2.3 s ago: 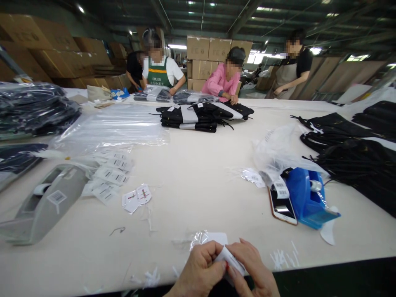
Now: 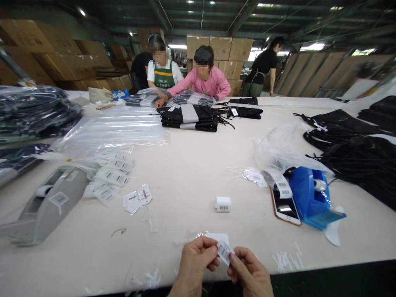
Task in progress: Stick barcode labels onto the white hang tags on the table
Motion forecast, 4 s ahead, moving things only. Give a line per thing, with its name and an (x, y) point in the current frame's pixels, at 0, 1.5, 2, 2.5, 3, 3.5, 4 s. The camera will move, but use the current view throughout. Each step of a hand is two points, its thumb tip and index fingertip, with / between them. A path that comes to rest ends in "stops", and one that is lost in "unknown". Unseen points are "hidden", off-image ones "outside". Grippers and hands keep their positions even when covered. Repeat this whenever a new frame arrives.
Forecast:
white hang tag: (217, 239) (213, 243) (212, 238) (213, 243) (206, 242) (203, 242) (204, 247)
barcode label: (224, 251) (217, 244) (217, 244) (217, 243) (209, 243) (205, 242) hidden
left hand: (218, 245)/(218, 244) (208, 253)/(214, 247) (208, 255)/(214, 247) (204, 251)/(210, 250) (199, 250)/(199, 234) (194, 245)/(195, 235) (203, 258)/(204, 244)
right hand: (233, 253)/(231, 255) (222, 238)/(224, 245) (220, 255)/(217, 241) (221, 262)/(218, 242) (213, 259)/(217, 237) (217, 254)/(217, 239) (209, 253)/(211, 239)

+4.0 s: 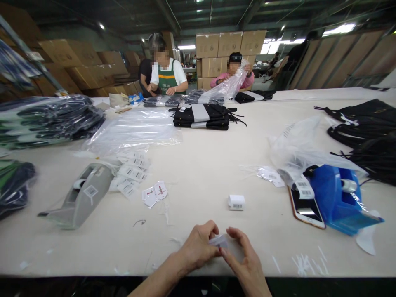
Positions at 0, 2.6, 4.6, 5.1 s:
white hang tag: (218, 242) (268, 165) stops
white hang tag: (160, 190) (237, 266) hidden hidden
left hand: (217, 253)/(217, 240) (232, 275)/(225, 277) unknown
right hand: (223, 249)/(224, 236) (241, 255)/(237, 244) unknown

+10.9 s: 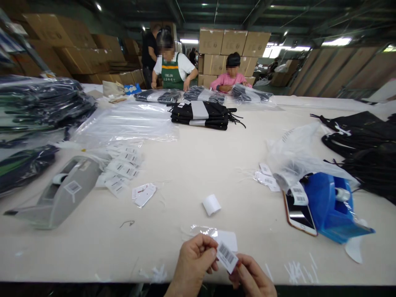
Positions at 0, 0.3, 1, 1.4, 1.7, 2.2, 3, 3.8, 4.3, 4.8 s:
white hang tag: (225, 238) (225, 238) (223, 241) (223, 240) (223, 240) (223, 239) (223, 240) (219, 238) (222, 240) (206, 239)
barcode label: (226, 256) (227, 259) (238, 247) (228, 242) (226, 242) (225, 241) (224, 242) (224, 241) (224, 241) (206, 240)
left hand: (216, 250)/(216, 249) (218, 258)/(219, 251) (208, 249)/(221, 239) (211, 247)/(217, 251) (212, 247)/(218, 250) (215, 249)/(223, 245) (213, 252)/(221, 245) (212, 250)/(218, 248) (208, 244)/(207, 224) (207, 247)/(206, 231)

